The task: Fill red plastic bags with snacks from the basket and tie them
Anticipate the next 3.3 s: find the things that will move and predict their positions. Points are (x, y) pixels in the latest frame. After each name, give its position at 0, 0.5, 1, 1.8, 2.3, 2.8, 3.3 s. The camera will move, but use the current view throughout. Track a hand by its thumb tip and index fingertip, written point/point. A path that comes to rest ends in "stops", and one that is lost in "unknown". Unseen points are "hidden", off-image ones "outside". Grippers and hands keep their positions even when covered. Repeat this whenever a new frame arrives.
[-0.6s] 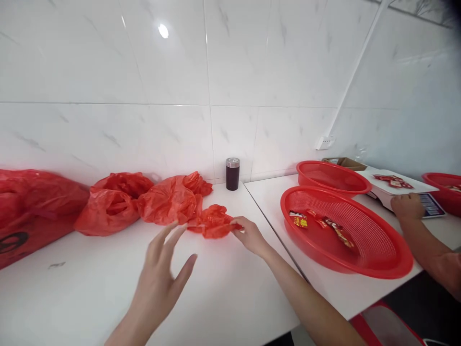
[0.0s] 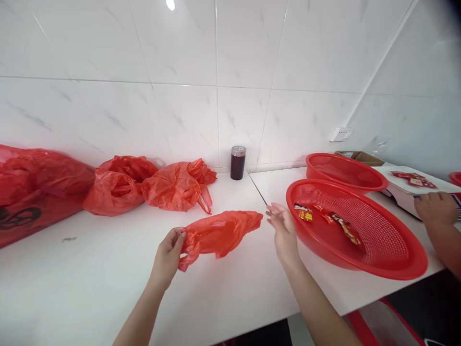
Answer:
red plastic bag: (216, 235) (213, 243) (208, 247) hidden hidden (259, 304) (247, 276)
handful of yellow and red snack packets: (305, 213) (305, 213) (305, 213) (305, 213) (300, 205) (304, 228) (303, 195)
left hand: (187, 230)/(190, 233) (168, 236)/(168, 232) (179, 238)/(186, 239) unknown
right hand: (274, 213)/(272, 206) (236, 235)/(235, 233) (246, 242)/(228, 247) (290, 218)/(287, 208) (296, 220)/(290, 201) (301, 241)/(293, 222) (295, 207)/(286, 192)

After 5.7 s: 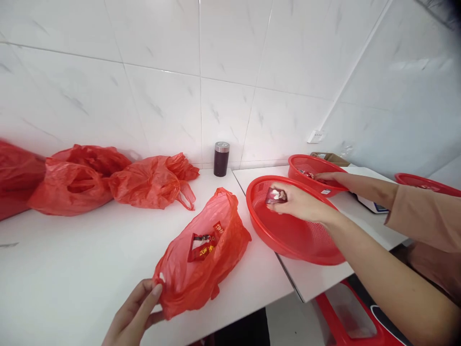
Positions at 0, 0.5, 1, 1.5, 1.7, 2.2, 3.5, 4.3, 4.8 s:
red plastic bag: hidden (202, 263) (157, 230) (151, 260) (158, 265) (143, 251) (175, 247) (171, 249) (147, 258)
handful of red and white snack packets: (275, 197) (193, 279) hidden hidden hidden hidden hidden hidden hidden
right hand: (271, 213)/(269, 208) (224, 214)/(217, 203) (227, 155)/(229, 153) (126, 171)/(128, 166) (159, 182)/(146, 174) (165, 200)/(156, 188) (204, 228)/(205, 226) (194, 229)/(210, 225) (206, 218)/(212, 213)

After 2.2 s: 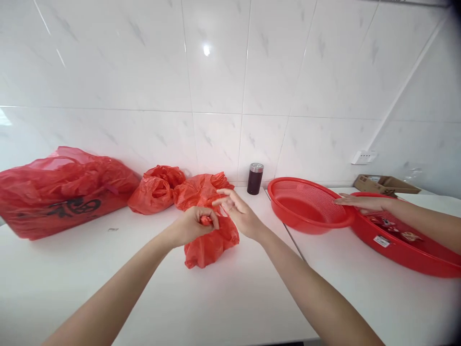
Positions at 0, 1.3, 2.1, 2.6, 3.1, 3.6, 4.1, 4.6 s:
red plastic bag: (210, 240) (219, 251) (216, 252) (199, 255) (70, 278) stops
red plastic bag: hidden hidden hidden hidden hidden hidden (219, 226) (255, 262)
pile of red plastic bags: (200, 189) (200, 189) (200, 189) (200, 189) (200, 189) (200, 189) (204, 196) (210, 202)
left hand: (210, 227)/(216, 230) (202, 228)/(204, 233) (181, 234)/(184, 239) (186, 245)/(187, 242) (140, 255)/(141, 247) (194, 231)/(183, 218) (199, 222)/(188, 209) (217, 237)/(212, 222)
right hand: (224, 206)/(218, 198) (242, 240)/(244, 238) (233, 239)/(247, 238) (244, 230)/(249, 227) (233, 222)/(238, 213) (221, 229)/(218, 228) (238, 246)/(233, 251) (291, 223)/(294, 233)

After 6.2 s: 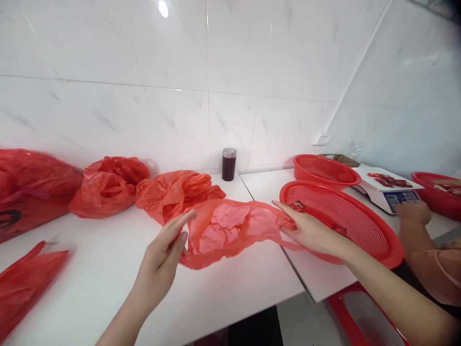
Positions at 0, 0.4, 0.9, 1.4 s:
red plastic bag: (230, 231) (236, 261) (240, 279) (244, 295)
handful of red snack packets: (340, 231) (340, 231) (340, 231) (289, 223)
left hand: (184, 232)/(190, 212) (182, 253)/(186, 231) unknown
right hand: (288, 223)/(278, 196) (302, 234)/(300, 225) unknown

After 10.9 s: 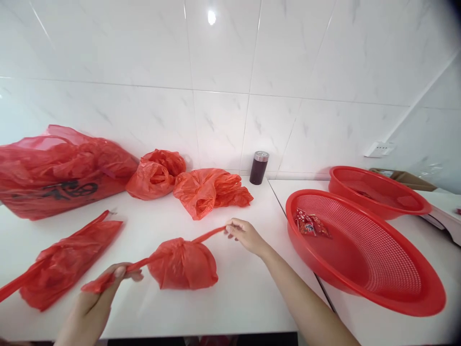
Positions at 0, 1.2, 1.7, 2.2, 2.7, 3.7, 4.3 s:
red plastic bag: (184, 264) (101, 248) stops
red plastic bag: hidden (248, 189) (237, 254) (227, 266) (253, 273) (241, 275) (231, 252)
pile of red plastic bags: (210, 191) (220, 206) (221, 185) stops
handful of red snack packets: (310, 224) (310, 224) (310, 224) (310, 224) (304, 220) (246, 239) (225, 257)
left hand: (128, 264)/(137, 264) (228, 215)/(226, 198) (235, 229)/(237, 217) (206, 251)/(196, 248) (215, 265)/(230, 246) (232, 245)/(226, 224) (201, 252)/(196, 232)
right hand: (230, 222)/(229, 225) (282, 183)/(276, 190) (274, 214)/(274, 222) (253, 284)/(264, 293) (300, 229)/(299, 208) (248, 219)/(247, 217) (216, 280)/(208, 277)

